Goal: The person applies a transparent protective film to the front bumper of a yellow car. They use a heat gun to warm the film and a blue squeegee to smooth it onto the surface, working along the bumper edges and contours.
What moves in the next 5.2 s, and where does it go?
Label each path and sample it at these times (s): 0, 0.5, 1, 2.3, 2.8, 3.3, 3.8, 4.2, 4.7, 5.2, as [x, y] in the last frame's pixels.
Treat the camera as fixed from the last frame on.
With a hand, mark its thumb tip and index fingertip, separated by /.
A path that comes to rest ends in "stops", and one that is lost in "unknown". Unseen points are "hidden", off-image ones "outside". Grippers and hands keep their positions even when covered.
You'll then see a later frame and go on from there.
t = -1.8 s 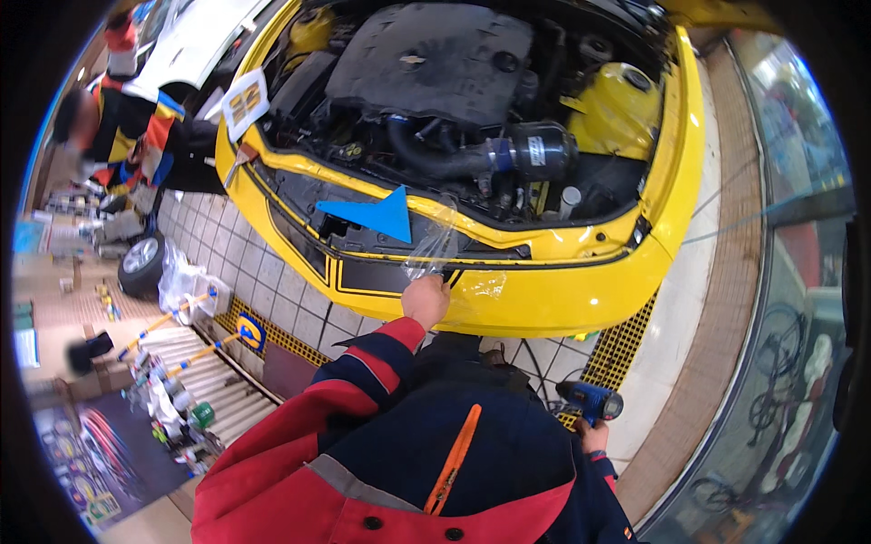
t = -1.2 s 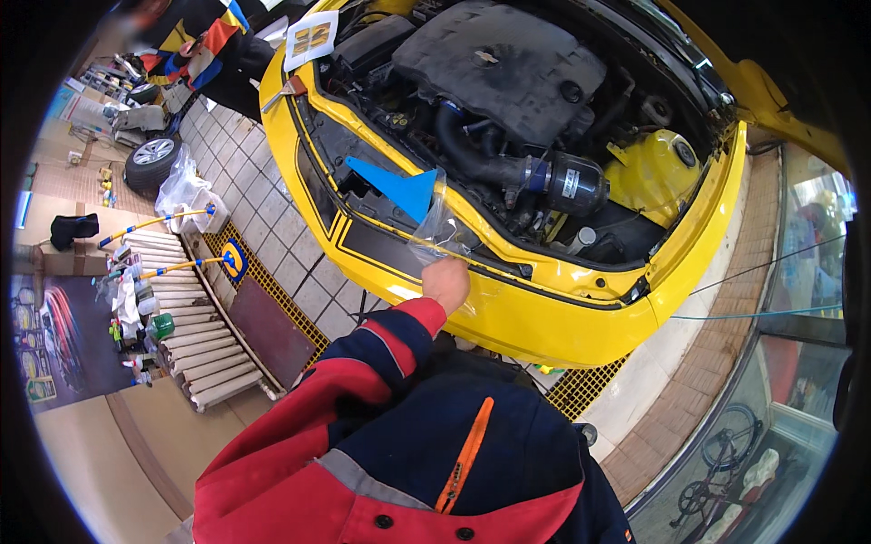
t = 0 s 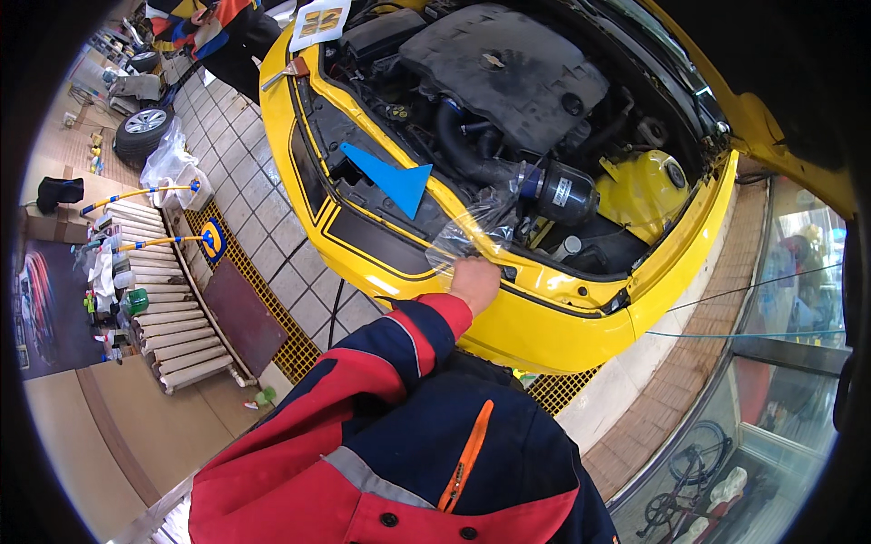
blue heat gun: hidden hidden hidden [497, 365] [487, 292] [481, 279] [554, 386] [545, 433] [509, 319] [480, 269]
clear plastic film: [476, 228] [511, 245] [590, 304] hidden hidden hidden hidden hidden hidden hidden
left hand: [486, 277]/[483, 278] [512, 290]/[510, 288] [549, 343]/[553, 338] [371, 337]/[370, 327] [368, 340]/[364, 331] [404, 293]/[408, 286] [417, 276]/[436, 261] [421, 272]/[437, 261] [408, 276]/[420, 271] [402, 286]/[421, 269]
right hand: [534, 436]/[537, 438] [528, 441]/[531, 444] [517, 450]/[521, 452] [470, 393]/[476, 393] [469, 319]/[482, 318] [464, 307]/[482, 307] [526, 398]/[526, 401] [521, 439]/[515, 445] [486, 345]/[493, 347] [465, 298]/[484, 299]

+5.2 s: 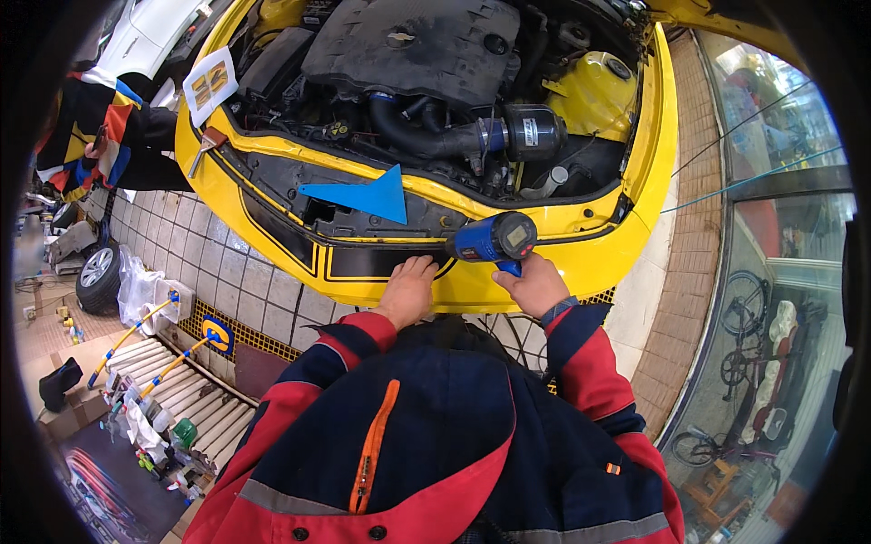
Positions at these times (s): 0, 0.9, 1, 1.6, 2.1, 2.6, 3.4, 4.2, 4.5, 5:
blue heat gun: [494, 241] [498, 239] [511, 238] [585, 290] [606, 322] [565, 389] [422, 443] [435, 457] [449, 433] [339, 332]
left hand: [426, 289]/[435, 265] [432, 280]/[440, 255] [434, 278]/[443, 251] [444, 266]/[451, 249] [449, 269]/[456, 248] [424, 481]/[460, 466] [236, 419]/[241, 425] [427, 253]/[410, 278] [371, 312]/[364, 310] [287, 282]/[295, 266]
right hand: [495, 274]/[510, 266] [496, 274]/[511, 266] [507, 272]/[521, 269] [572, 317]/[573, 320] [592, 343]/[592, 345] [541, 404]/[542, 404] [395, 447]/[399, 449] [415, 463]/[415, 466] [426, 444]/[426, 446] [320, 356]/[330, 349]

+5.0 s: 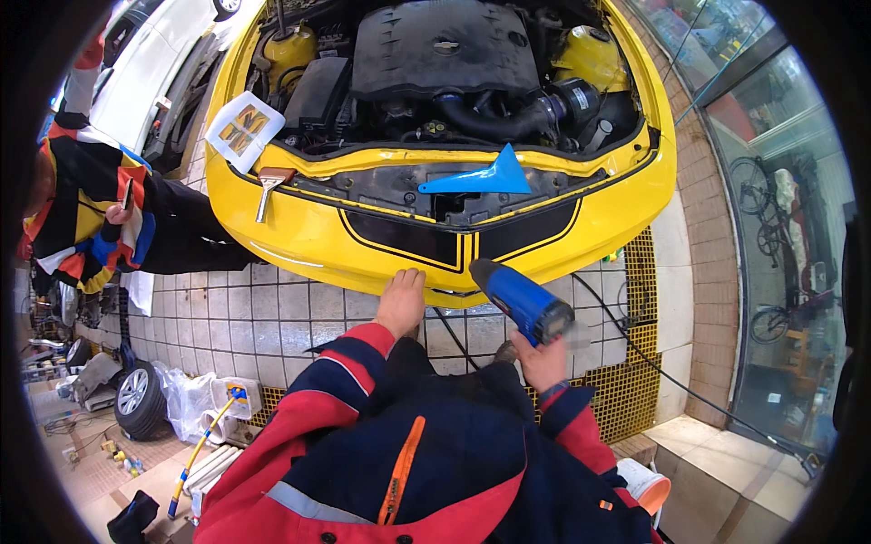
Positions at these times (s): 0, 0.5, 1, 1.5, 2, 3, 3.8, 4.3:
blue heat gun: [524, 302] [502, 263] [521, 275] [562, 359] [560, 387] [567, 392] [559, 383] [544, 397]
left hand: [419, 296]/[422, 277] [431, 264]/[440, 237] [438, 266]/[452, 239] [445, 249]/[455, 238] [423, 244]/[438, 220] [435, 267]/[444, 243] [440, 259]/[449, 239] [457, 248]/[445, 241]
right hand: [514, 334]/[518, 324] [490, 293]/[499, 293] [505, 303]/[512, 298] [542, 378]/[547, 382] [543, 402]/[547, 407] [559, 407]/[564, 410] [550, 397]/[554, 403] [529, 409]/[533, 415]

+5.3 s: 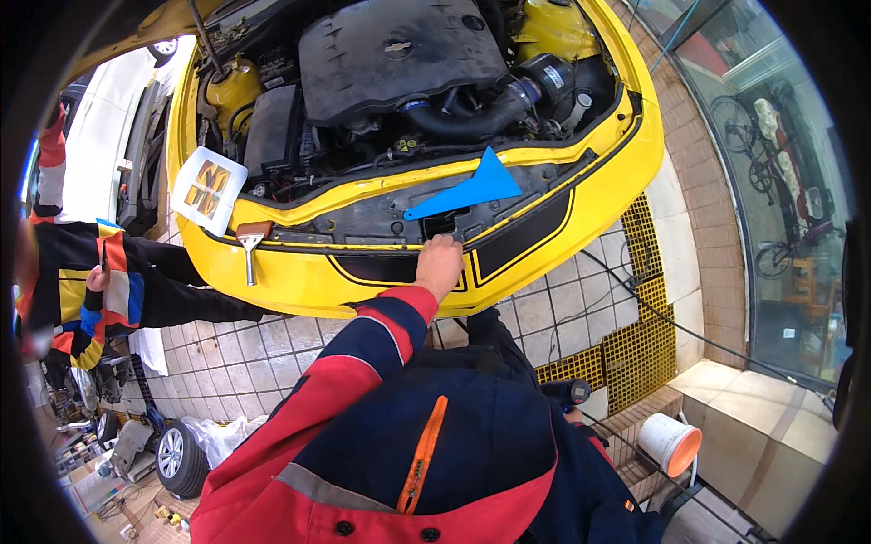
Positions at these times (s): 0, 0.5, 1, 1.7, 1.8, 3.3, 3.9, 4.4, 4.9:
blue heat gun: [568, 392] [562, 398] [580, 400] [570, 389] [570, 390] [475, 323] [411, 322] [417, 318] [373, 309]
left hand: [460, 263]/[454, 258] [459, 258]/[451, 240] [464, 255]/[456, 236] [366, 270]/[367, 258] [365, 270]/[366, 258] [429, 322]/[444, 303] [399, 327]/[408, 309] [376, 325]/[380, 296] [361, 324]/[356, 300]
right hand: [551, 408]/[560, 407] [544, 412]/[555, 411] [548, 410]/[558, 410] [545, 409]/[553, 406] [545, 410]/[552, 406] [468, 352]/[480, 343] [425, 349]/[431, 321] [431, 348]/[436, 318] [399, 337]/[393, 303]

